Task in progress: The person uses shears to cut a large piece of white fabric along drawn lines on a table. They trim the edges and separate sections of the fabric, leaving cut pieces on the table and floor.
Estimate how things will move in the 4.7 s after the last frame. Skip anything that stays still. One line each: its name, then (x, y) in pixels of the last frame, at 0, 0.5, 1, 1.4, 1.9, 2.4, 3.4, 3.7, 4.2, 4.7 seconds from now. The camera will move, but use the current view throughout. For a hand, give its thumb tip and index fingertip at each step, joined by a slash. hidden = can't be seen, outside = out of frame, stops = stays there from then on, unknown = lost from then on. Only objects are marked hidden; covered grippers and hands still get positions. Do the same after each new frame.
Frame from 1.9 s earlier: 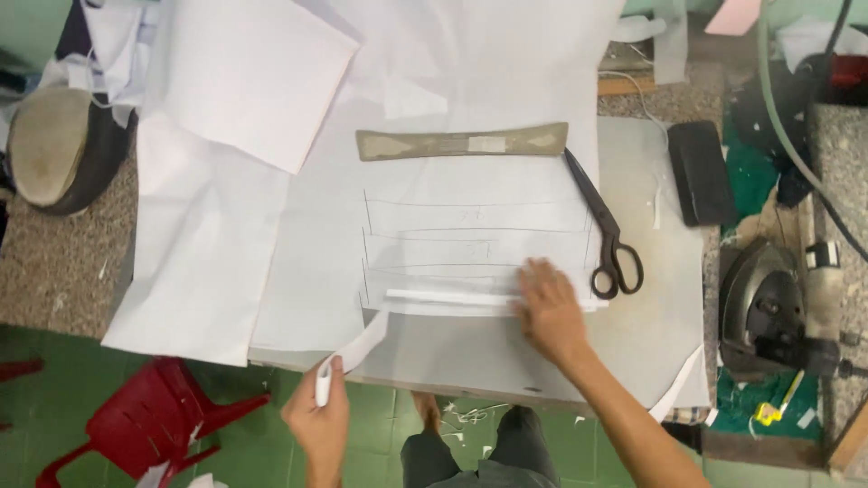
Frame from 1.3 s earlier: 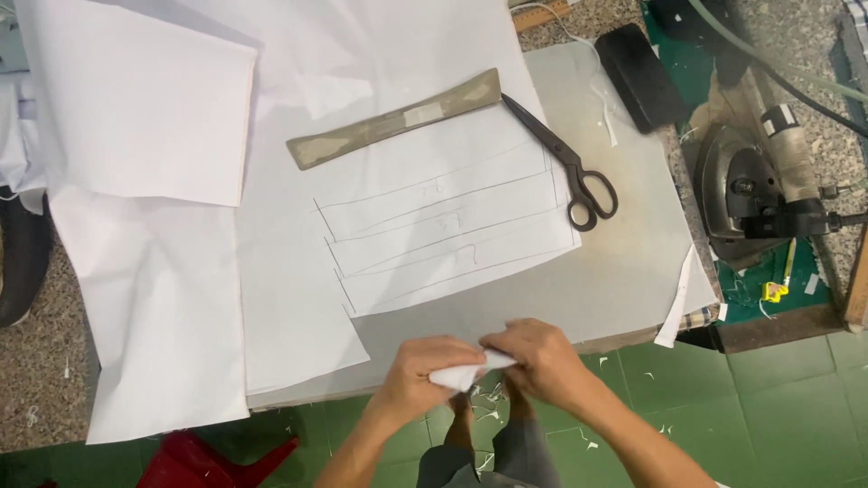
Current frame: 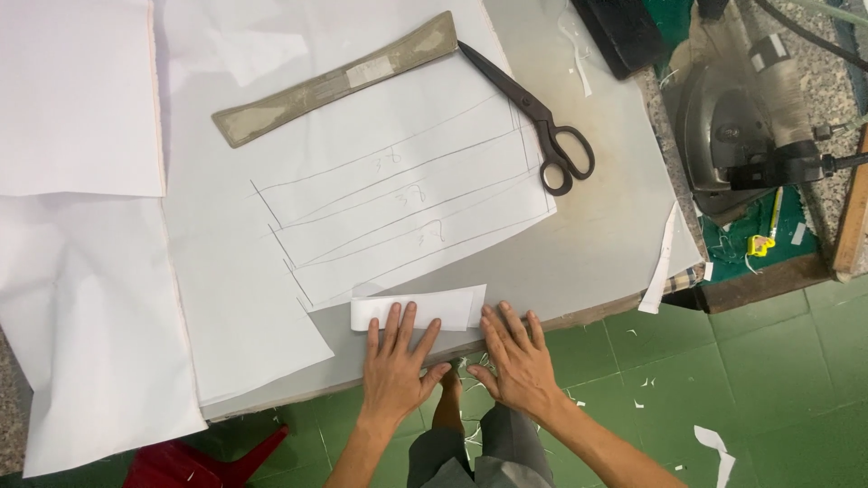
left hand: (450, 364)/(438, 319) (462, 359)/(449, 314) (462, 360)/(451, 316) (461, 351)/(451, 314) (460, 353)/(450, 315) (444, 317)/(415, 299) (449, 312)/(413, 301) (448, 313)/(413, 301) (457, 312)/(419, 300) (457, 313)/(421, 301)
right hand: (465, 368)/(482, 317) (476, 349)/(473, 308) (479, 350)/(475, 309) (492, 351)/(483, 310) (509, 327)/(464, 305) (510, 326)/(466, 306) (506, 324)/(464, 305) (505, 324)/(467, 305) (505, 323)/(466, 304) (553, 171)/(543, 126)

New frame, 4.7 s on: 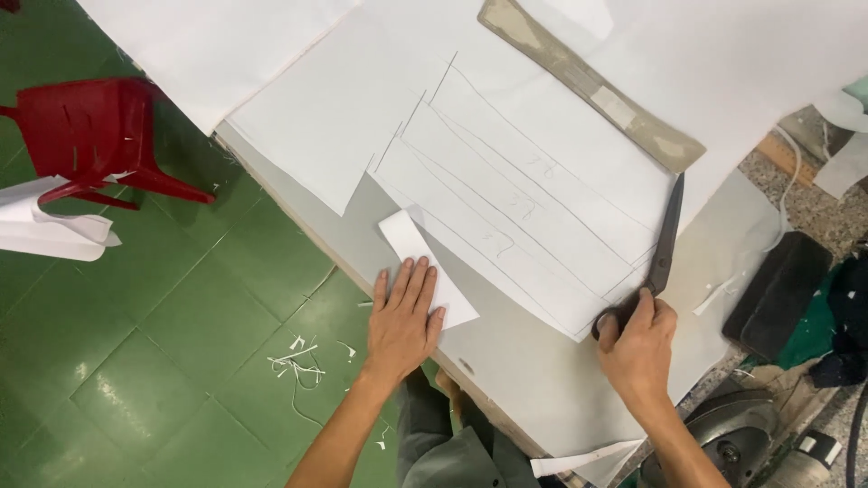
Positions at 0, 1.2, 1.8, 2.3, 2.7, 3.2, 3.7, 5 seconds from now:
black tailor's shears: (656, 275) (544, 397) (529, 380) (530, 381) (530, 381) (528, 378) (529, 380) (507, 355)
right hand: (611, 320)/(648, 290) (574, 442)/(560, 450) (547, 431)/(540, 428) (547, 437)/(541, 430) (546, 436)/(543, 428) (550, 430)/(539, 431) (544, 432)/(541, 431) (521, 399)/(519, 397)

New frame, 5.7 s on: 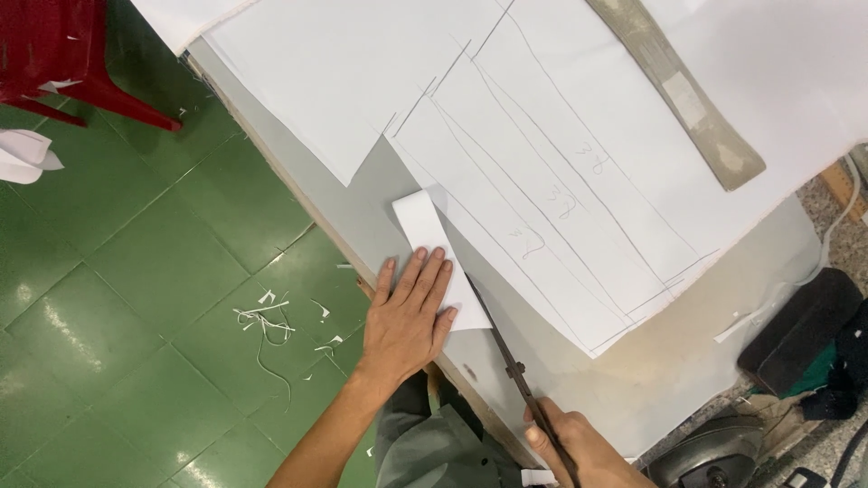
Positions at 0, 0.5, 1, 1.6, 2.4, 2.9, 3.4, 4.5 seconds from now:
black tailor's shears: (517, 370) (510, 357) (511, 359) (574, 324) (458, 168) (418, 245) hidden (301, 197)
folded white fabric strip: (441, 259) (441, 260) (442, 260) (444, 271) outside outside stops
left hand: (456, 306)/(451, 260) (455, 308)/(450, 260) (455, 306)/(449, 259) (425, 259)/(382, 204) outside (353, 122)/(391, 74) (341, 96)/(379, 68) (337, 62)/(372, 50)
right hand: (524, 426)/(520, 435) (514, 411)/(507, 411) (516, 413)/(508, 422) (550, 383)/(550, 370) (401, 188)/(405, 202) (361, 283)/(374, 280) unknown

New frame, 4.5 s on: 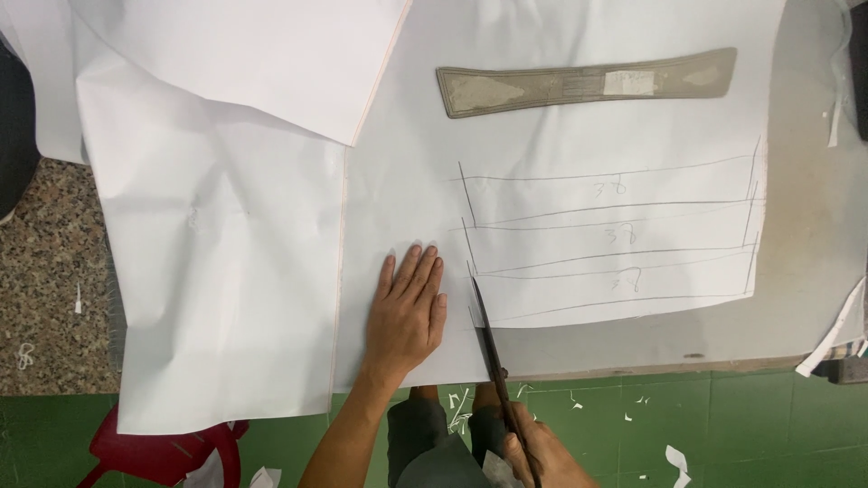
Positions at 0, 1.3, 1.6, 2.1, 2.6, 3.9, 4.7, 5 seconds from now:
black tailor's shears: (499, 374) (544, 383) (706, 394) (708, 407) (711, 384) (712, 373) (710, 372) (722, 372)
left hand: (444, 294)/(443, 259) (455, 296)/(447, 259) (459, 283)/(454, 254) (740, 283)/(743, 248) (731, 278)/(740, 243) stops
right hand: (503, 433)/(490, 430) (578, 445)/(549, 433) (704, 469)/(681, 439) (724, 461)/(706, 450) (737, 433)/(694, 428) (731, 413)/(695, 420) (722, 413)/(700, 424) (740, 415)/(710, 423)

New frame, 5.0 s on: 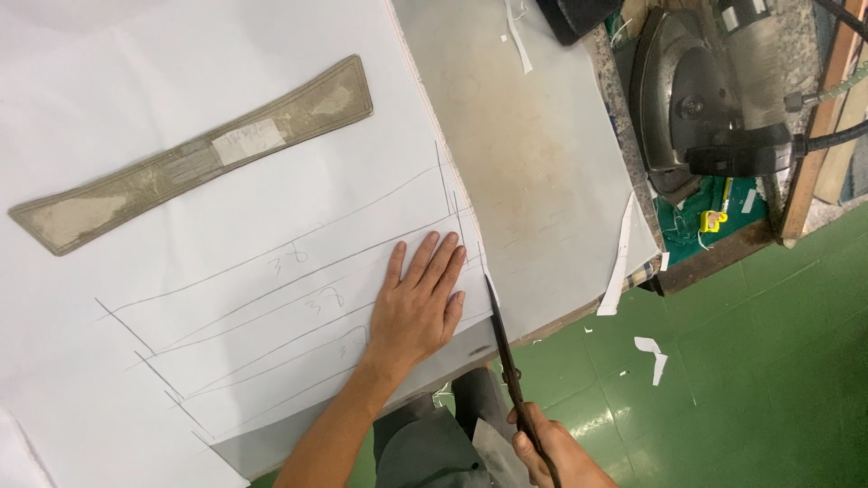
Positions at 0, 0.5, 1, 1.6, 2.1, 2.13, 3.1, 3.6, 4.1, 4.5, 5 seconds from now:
black tailor's shears: (511, 374) (506, 355) (499, 319) (498, 278) (507, 252) (503, 247) (531, 246) (640, 147) (580, 208) (560, 229) (540, 273)
large white fabric with drawn lines: (228, 220) (228, 220) (228, 220) (228, 220) (228, 220) (228, 220) (228, 220) (216, 248) (213, 253) (218, 221) (244, 186)
left hand: (464, 292)/(464, 247) (463, 291)/(463, 246) (442, 299)/(434, 250) (304, 326)/(268, 290) (296, 324)/(251, 291) (296, 325)/(250, 291) (286, 345)/(236, 307) (416, 256)/(354, 250) (461, 355)/(425, 364) (437, 360)/(394, 377) (437, 359)/(395, 369)
right hand: (514, 430)/(508, 432) (504, 408)/(504, 422) (503, 379)/(499, 380) (504, 330)/(505, 342) (526, 302)/(520, 316) (519, 295)/(519, 310) (520, 290)/(496, 292) (664, 207)/(651, 223) (646, 221)/(639, 215) (620, 218)/(612, 221) (592, 287)/(589, 266)

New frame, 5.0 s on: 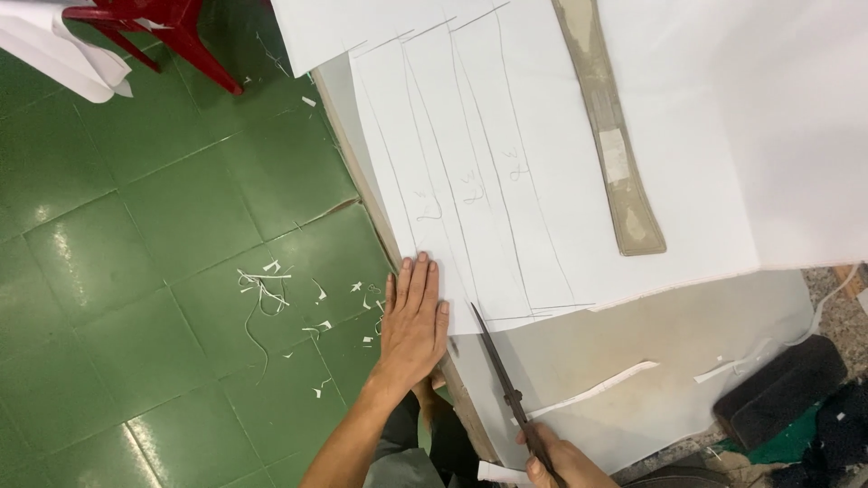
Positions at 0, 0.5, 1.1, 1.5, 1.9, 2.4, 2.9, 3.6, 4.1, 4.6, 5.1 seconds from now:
black tailor's shears: (514, 399) (511, 394) (513, 394) (513, 395) (499, 365) (498, 365) (498, 364) (483, 330) (482, 322) (482, 323) (465, 277)
left hand: (445, 304)/(435, 263) (445, 303)/(434, 263) (445, 303)/(434, 263) (445, 304)/(434, 263) (444, 304)/(433, 262) (433, 252)/(425, 211) (432, 251)/(425, 210) (430, 252)/(420, 210) (429, 249)/(419, 208) (429, 250)/(419, 209) (386, 184)/(377, 152)
right hand: (529, 451)/(516, 445) (521, 450)/(515, 443) (520, 447)/(516, 446) (516, 448)/(515, 448) (505, 418)/(501, 421) (503, 415)/(500, 417) (500, 411)/(501, 419) (475, 369)/(474, 376) (473, 360)/(474, 368) (472, 362)/(473, 381) (451, 310)/(456, 311)

